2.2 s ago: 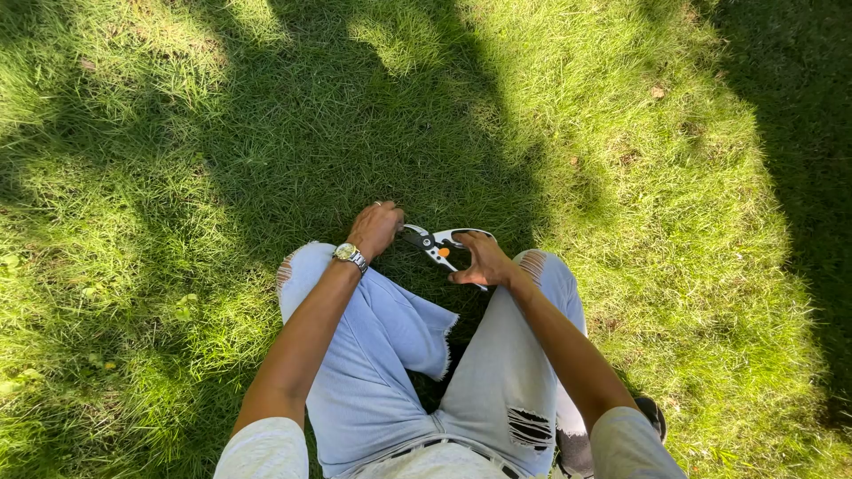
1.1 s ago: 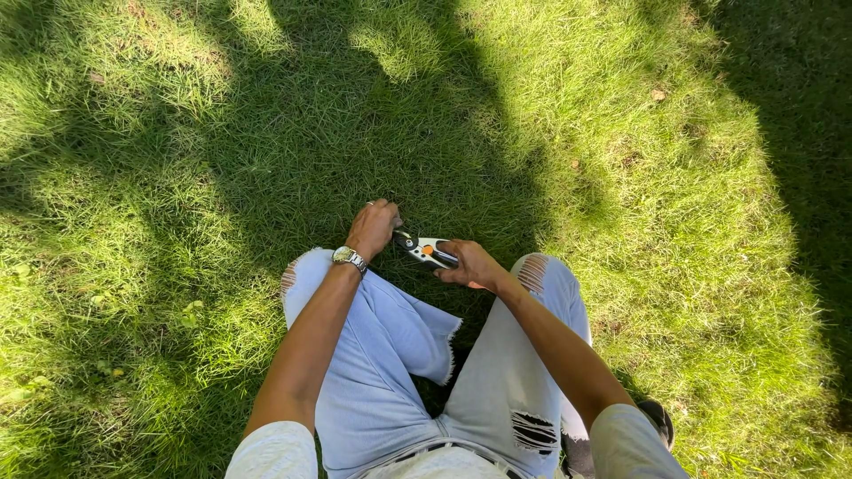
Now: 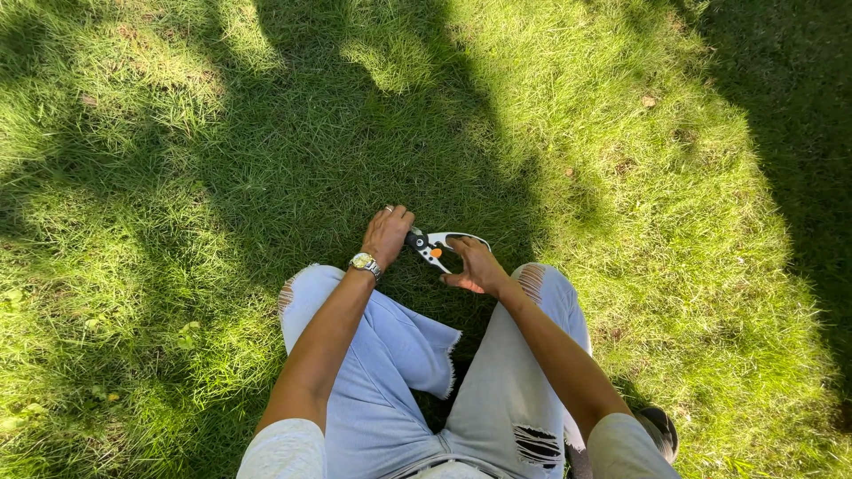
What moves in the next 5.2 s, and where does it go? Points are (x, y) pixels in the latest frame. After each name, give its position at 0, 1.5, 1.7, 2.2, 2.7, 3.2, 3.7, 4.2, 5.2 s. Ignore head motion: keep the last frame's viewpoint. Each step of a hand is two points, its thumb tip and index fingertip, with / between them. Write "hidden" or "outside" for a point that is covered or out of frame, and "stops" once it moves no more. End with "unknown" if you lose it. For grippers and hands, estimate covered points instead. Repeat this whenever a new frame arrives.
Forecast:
white and black pruning shears with orange button: (438, 250) (433, 247) (437, 248) (439, 254) (421, 249) (442, 252) (434, 255) (428, 251) (417, 257)
left hand: (402, 225)/(407, 223) (391, 224)/(391, 223) (388, 219)/(389, 217) (391, 232)/(389, 229) (380, 225)/(386, 223) (375, 212)/(372, 197) (384, 221)/(387, 222) (381, 212)/(382, 213) (373, 225)/(374, 230)
right hand: (442, 282)/(449, 240) (436, 278)/(443, 240) (441, 275)/(445, 250) (441, 288)/(450, 242) (428, 279)/(433, 242) (443, 286)/(454, 243) (434, 292)/(447, 244) (432, 280)/(438, 247) (426, 284)/(426, 260)

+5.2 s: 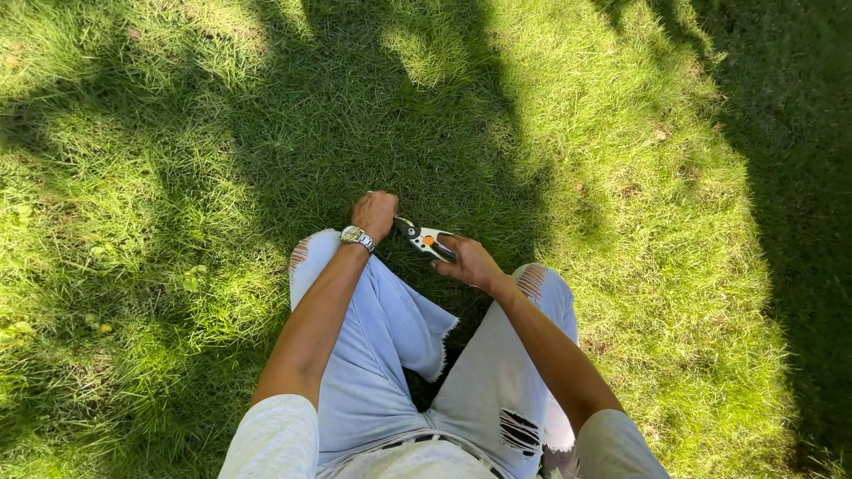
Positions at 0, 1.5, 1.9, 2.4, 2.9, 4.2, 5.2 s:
white and black pruning shears with orange button: (429, 239) (437, 233) (409, 221) (434, 205) (430, 199) (422, 206) (418, 200)
left hand: (389, 204)/(389, 209) (420, 210)/(407, 193) (401, 193)/(384, 177) (399, 172)/(381, 139) (389, 166)/(393, 164) (381, 171)/(369, 146) (380, 164)/(372, 143)
right hand: (434, 267)/(437, 244) (434, 270)/(450, 225) (395, 274)/(431, 208) (428, 244)/(451, 210) (425, 235)/(440, 217) (421, 244)/(440, 202) (413, 236)/(437, 198)

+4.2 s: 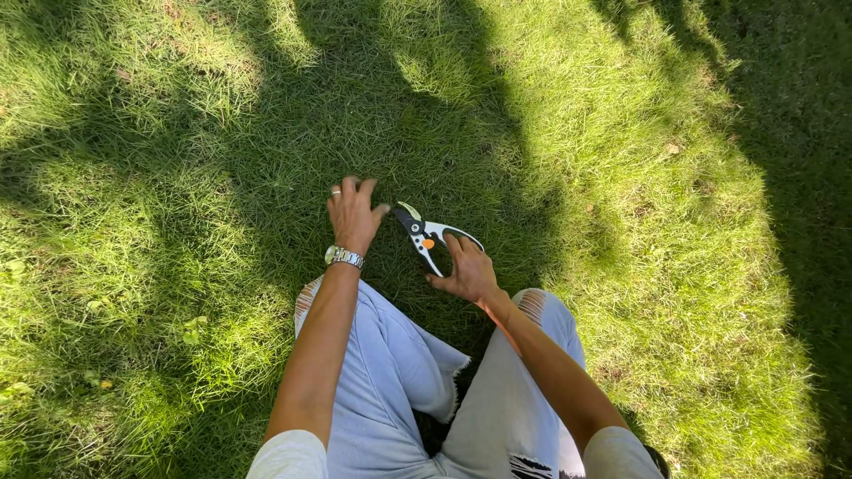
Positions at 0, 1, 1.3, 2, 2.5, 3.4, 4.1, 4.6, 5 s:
white and black pruning shears with orange button: (430, 241) (425, 234) (415, 227) (412, 230) (404, 222) (403, 222) (411, 228) (393, 221) (395, 224)
left hand: (386, 206)/(372, 181) (385, 198)/(375, 176) (373, 193)/(378, 188) (370, 189)/(374, 183) (372, 187)/(374, 184) (359, 193)/(359, 189) stops
right hand: (429, 281)/(448, 235) (421, 273)/(445, 231) (413, 267)/(435, 222) (413, 269)/(432, 224) (408, 257)/(419, 225) (401, 260)/(423, 214) (412, 266)/(431, 221) (399, 256)/(410, 220) (399, 262)/(416, 215)

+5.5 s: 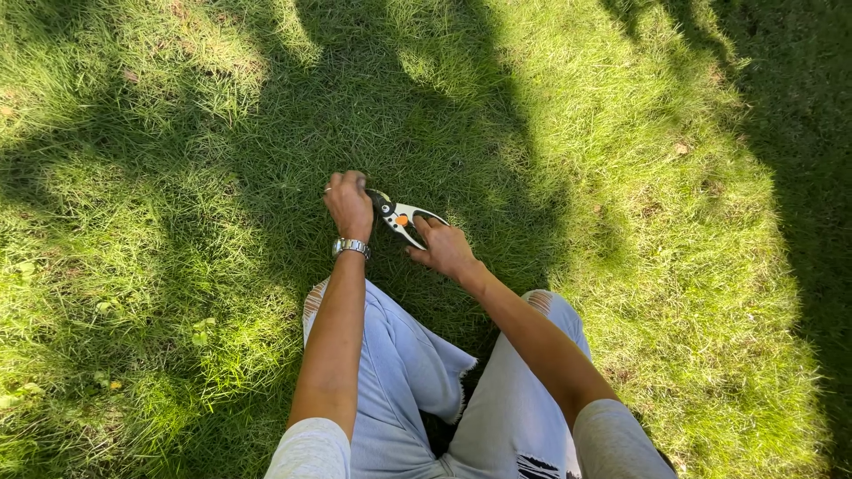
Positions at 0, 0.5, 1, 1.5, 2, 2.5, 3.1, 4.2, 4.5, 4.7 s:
white and black pruning shears with orange button: (403, 220) (408, 226) (400, 219) (406, 232) (395, 227) (398, 233) (390, 225) (404, 225) (399, 235) (385, 232)
left hand: (359, 185)/(362, 179) (353, 198)/(358, 192) (353, 192)/(355, 188) (355, 203)/(353, 193) (350, 197)/(352, 193) (348, 195)/(348, 192) (352, 192)/(350, 191) (319, 186)/(310, 171) (355, 204)/(346, 187) (331, 194)/(337, 192)
right hand: (407, 252)/(419, 217) (410, 265)/(429, 216) (405, 255)/(417, 224) (409, 270)/(428, 222) (399, 267)/(415, 220) (399, 271)/(417, 223) (394, 261)/(406, 234) (402, 264)/(425, 220) (399, 274)/(421, 225) (384, 272)/(407, 221)

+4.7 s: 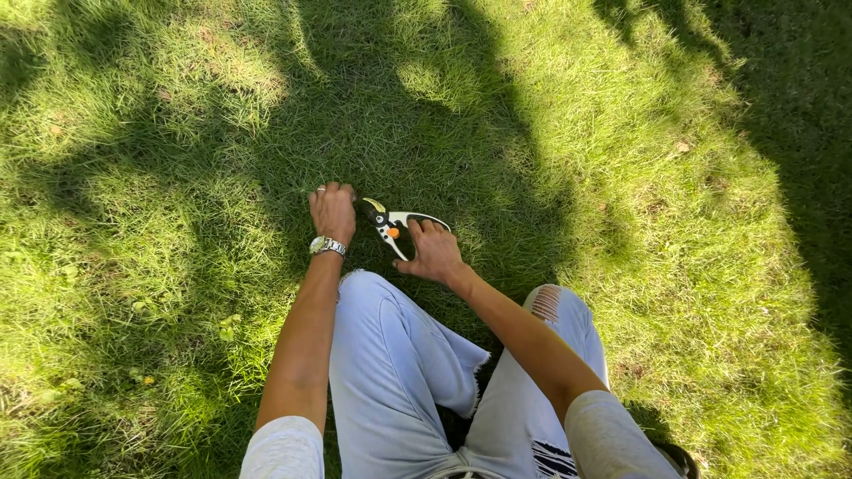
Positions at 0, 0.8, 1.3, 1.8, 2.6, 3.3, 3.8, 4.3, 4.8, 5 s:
white and black pruning shears with orange button: (395, 230) (404, 239) (403, 237) (375, 226) (376, 226) (366, 223) (385, 230) (384, 228) (374, 221) (377, 223)
left hand: (344, 197)/(349, 195) (354, 210)/(359, 183) (340, 205)/(341, 206) (340, 196)/(341, 196) (341, 196)/(339, 194) (338, 198)/(338, 193) (332, 180)/(335, 177) (333, 192)/(337, 191) (335, 193)/(338, 187) (317, 185)/(327, 178)
right hand: (395, 267)/(415, 220) (406, 275)/(424, 230) (404, 272)/(424, 228) (376, 263)/(394, 220) (377, 260)/(392, 231) (369, 256)/(383, 229) (387, 267)/(404, 221) (383, 265)/(403, 218) (375, 252)/(388, 228) (379, 256)/(394, 220)

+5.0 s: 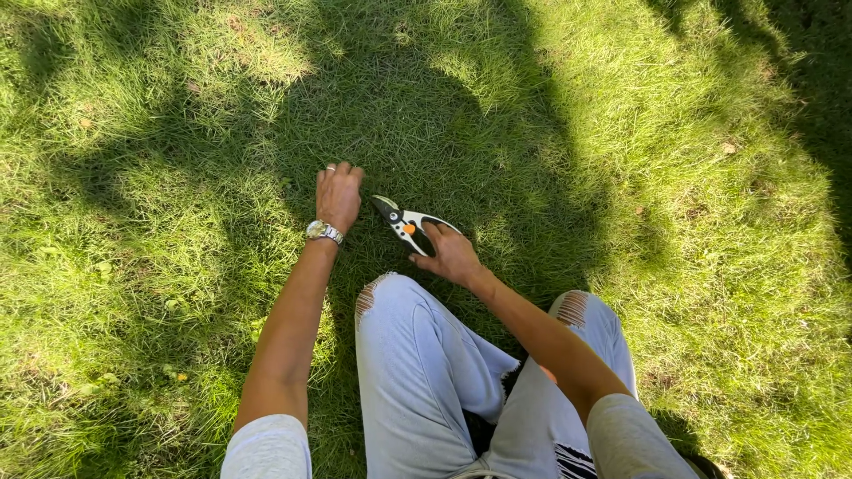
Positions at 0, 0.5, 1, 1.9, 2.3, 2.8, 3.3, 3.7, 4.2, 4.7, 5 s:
white and black pruning shears with orange button: (410, 226) (415, 229) (395, 213) (408, 231) (398, 226) (398, 230) (407, 227) (397, 225) (386, 220) (399, 224) (387, 215)
left hand: (347, 184)/(357, 176) (361, 190)/(361, 188) (354, 182)/(358, 175) (353, 198)/(358, 196) (360, 198)/(361, 195) (358, 196)/(356, 196) (343, 190)/(352, 188) (346, 193)/(347, 191) (353, 192)/(348, 186) (364, 190)/(361, 187) (353, 187)/(355, 183)
right hand: (411, 261)/(427, 223) (416, 265)/(436, 219) (398, 246)/(412, 211) (410, 267)/(427, 218) (404, 260)/(414, 234) (400, 266)/(416, 228) (408, 261)/(423, 223) (398, 261)/(417, 218) (385, 251)/(401, 230) (397, 258)/(420, 219) (385, 246)/(403, 218)

